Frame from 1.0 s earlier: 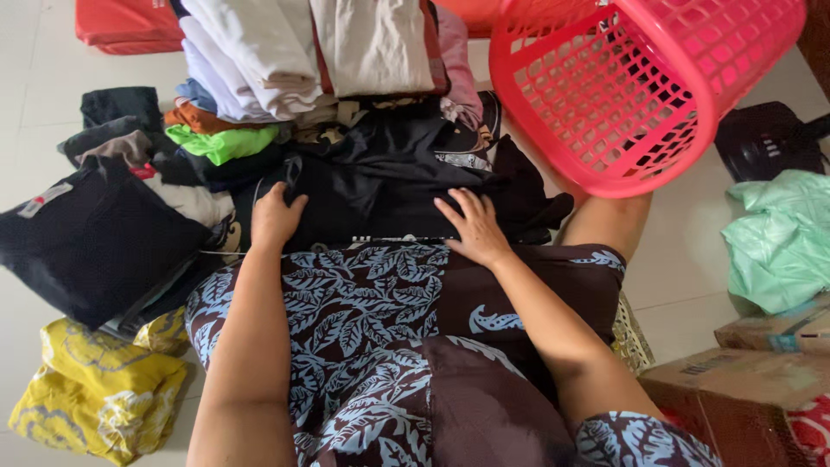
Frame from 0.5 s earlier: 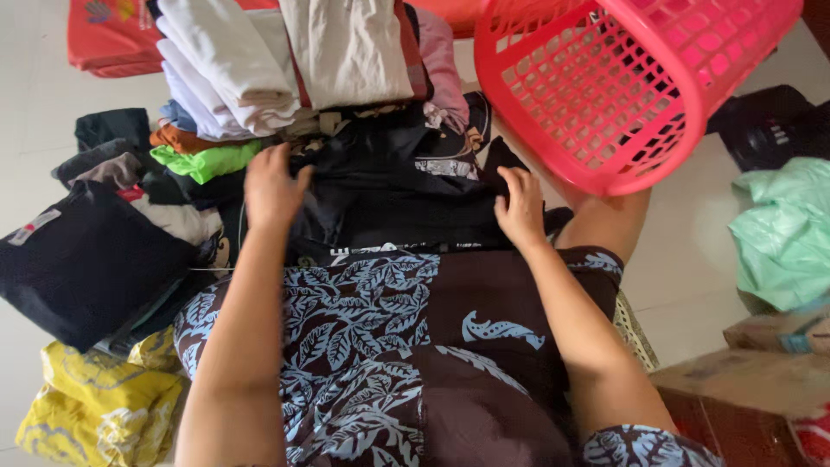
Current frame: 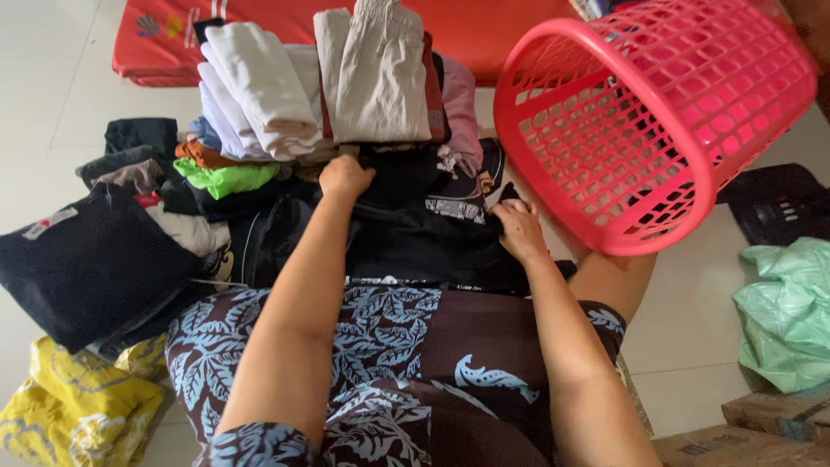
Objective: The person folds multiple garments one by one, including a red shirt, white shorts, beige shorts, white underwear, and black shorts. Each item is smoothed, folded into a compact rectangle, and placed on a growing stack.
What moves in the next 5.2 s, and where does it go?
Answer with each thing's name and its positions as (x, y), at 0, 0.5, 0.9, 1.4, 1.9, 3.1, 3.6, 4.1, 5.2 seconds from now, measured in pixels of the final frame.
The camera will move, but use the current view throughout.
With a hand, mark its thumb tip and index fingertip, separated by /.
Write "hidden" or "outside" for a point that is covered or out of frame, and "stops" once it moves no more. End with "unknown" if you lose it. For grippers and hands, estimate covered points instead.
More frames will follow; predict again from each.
black T-shirt with white print: (396, 233) (406, 235) (387, 239) (384, 236) (382, 250) (387, 246) (395, 239) (397, 236) (366, 230)
left hand: (375, 173)/(352, 168) (293, 225)/(304, 212) (327, 226)/(312, 219) (306, 214)/(296, 209) (287, 215)/(287, 191) (355, 223)/(350, 195) (360, 234)/(349, 202) (477, 272)/(486, 231) (391, 216)/(374, 207)
right hand: (502, 234)/(492, 214) (498, 249)/(487, 231) (423, 232)/(429, 219) (370, 210)/(380, 196) (356, 229)/(344, 211) (379, 252)/(385, 219) (512, 226)/(533, 224) (525, 246)/(547, 269) (403, 274)/(404, 239)

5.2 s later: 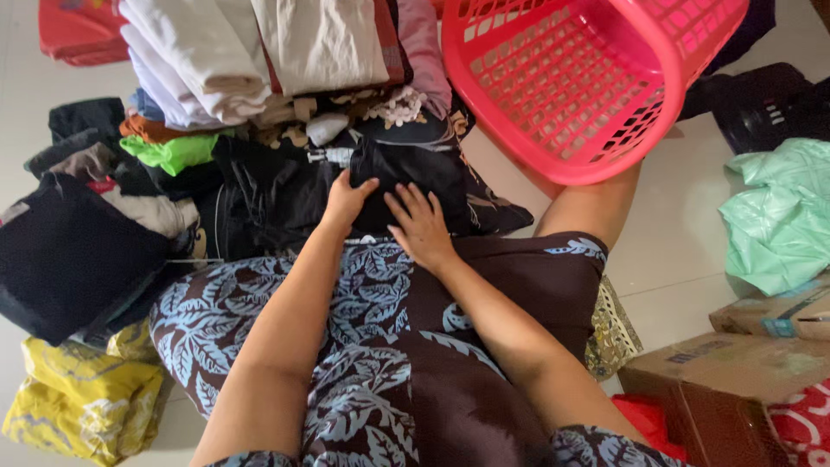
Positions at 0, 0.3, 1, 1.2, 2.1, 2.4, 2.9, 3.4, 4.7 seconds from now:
black T-shirt with white print: (348, 192) (351, 188) (353, 189) (347, 196) (370, 198) (424, 188) (365, 188) (365, 192) (285, 235)
left hand: (372, 177)/(355, 169) (362, 185)/(344, 169) (363, 170)/(351, 157) (397, 188)/(391, 155) (403, 205)/(373, 179) (454, 193)/(433, 169) (303, 170)/(308, 175) (356, 185)/(340, 157) (284, 234)/(285, 213)
right hand: (388, 232)/(386, 197) (460, 164)/(466, 146) (453, 144)/(462, 138) (403, 185)/(404, 161) (472, 191)/(473, 191) (518, 161)/(497, 156) (322, 196)/(319, 175) (361, 193)/(358, 169) (294, 306)/(276, 269)

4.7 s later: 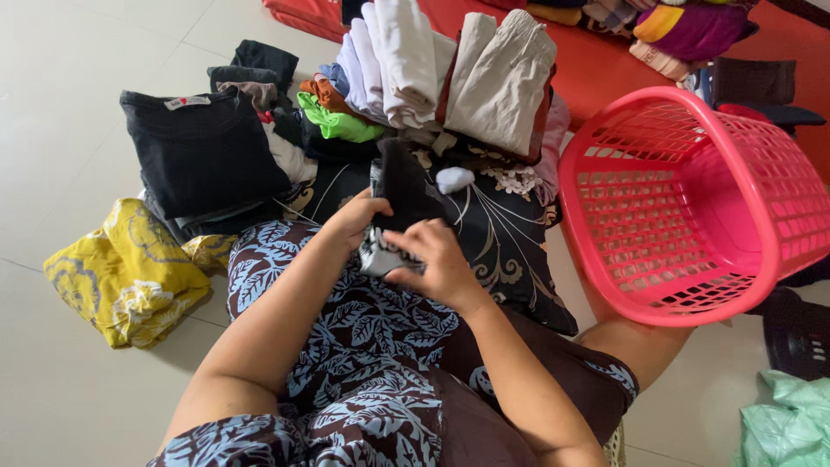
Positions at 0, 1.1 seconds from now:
black T-shirt with white print: (402, 208) (255, 151)
left hand: (391, 207)/(399, 192) (257, 169)/(233, 139)
right hand: (393, 266)/(395, 229) (280, 192)/(275, 162)

